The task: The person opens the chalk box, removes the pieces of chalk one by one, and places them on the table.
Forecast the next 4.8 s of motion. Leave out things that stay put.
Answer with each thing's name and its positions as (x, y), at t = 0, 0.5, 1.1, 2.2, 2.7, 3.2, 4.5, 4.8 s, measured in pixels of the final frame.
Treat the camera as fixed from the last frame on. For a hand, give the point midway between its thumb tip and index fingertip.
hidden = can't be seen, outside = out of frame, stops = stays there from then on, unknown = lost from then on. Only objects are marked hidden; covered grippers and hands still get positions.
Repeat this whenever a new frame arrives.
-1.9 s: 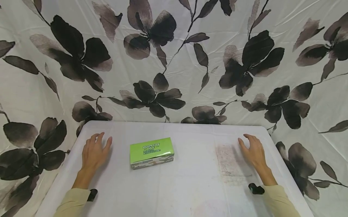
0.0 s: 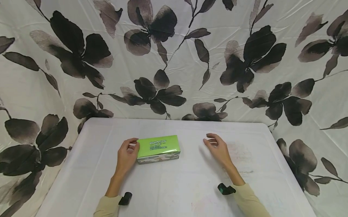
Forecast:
green-lidded chalk box: (158, 149) (168, 149) (177, 149) (182, 154) stops
left hand: (134, 141) (144, 140) (157, 146) (163, 152) stops
right hand: (200, 136) (190, 139) (187, 144) (185, 151) (182, 152) (182, 150) (197, 145) (197, 144)

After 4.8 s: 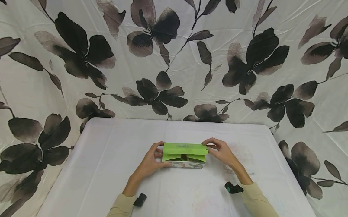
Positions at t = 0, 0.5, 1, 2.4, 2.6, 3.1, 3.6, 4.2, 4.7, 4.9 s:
left hand: (164, 153) (164, 153) (163, 153) (162, 153) (161, 152) (163, 154) (164, 154) (157, 155) (153, 158) (154, 160)
right hand: (198, 145) (198, 139) (196, 137) (197, 141) (198, 142) (192, 151) (192, 152) (204, 153) (205, 157) (205, 160)

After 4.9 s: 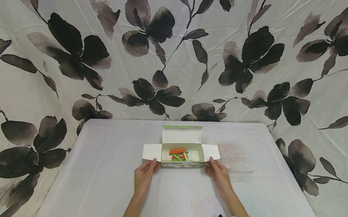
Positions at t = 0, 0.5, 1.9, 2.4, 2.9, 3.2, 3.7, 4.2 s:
pale yellow chalk stick: (185, 156) (185, 156) (185, 156) (185, 156) (185, 156) (186, 156) (185, 153) (189, 143)
left hand: (153, 159) (155, 161) (158, 147) stops
right hand: (203, 159) (198, 161) (190, 167) (186, 151) (180, 150) (179, 154) (181, 154) (185, 144)

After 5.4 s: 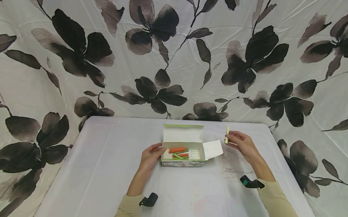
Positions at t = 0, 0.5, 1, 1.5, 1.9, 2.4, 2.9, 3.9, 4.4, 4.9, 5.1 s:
pale yellow chalk stick: (227, 135) (227, 145) (224, 150) stops
green chalk stick: (178, 156) (178, 156) (178, 156) (178, 156) (178, 156) (178, 156) (178, 156) (176, 158) (181, 152) (195, 145) (199, 143)
right hand: (222, 133) (221, 143) (219, 148) (222, 141) (214, 134) (193, 138) (178, 149) (172, 156) (175, 151) (187, 140) (192, 138)

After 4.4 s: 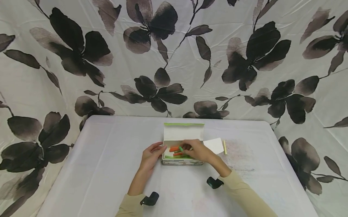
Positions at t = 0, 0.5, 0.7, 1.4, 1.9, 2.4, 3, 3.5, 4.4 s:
green chalk stick: (182, 150) (195, 143) (199, 141) (222, 138) (231, 144) (232, 150) stops
right hand: (176, 149) (187, 138) (192, 136) (217, 132) (227, 137) (227, 143) (226, 143) (223, 135) (203, 129)

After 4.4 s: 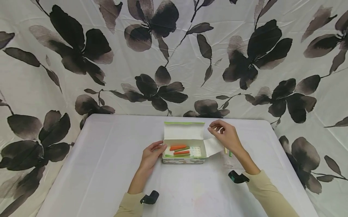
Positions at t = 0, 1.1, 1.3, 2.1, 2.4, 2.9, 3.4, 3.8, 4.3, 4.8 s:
orange chalk stick: (182, 153) (182, 153) (182, 153) (181, 154) (182, 155) (185, 147) (207, 133) (223, 130) (236, 138) (240, 147)
right hand: (203, 128) (179, 148) (177, 151) (179, 154) (179, 154) (180, 148) (201, 134) (217, 132) (229, 139) (233, 146)

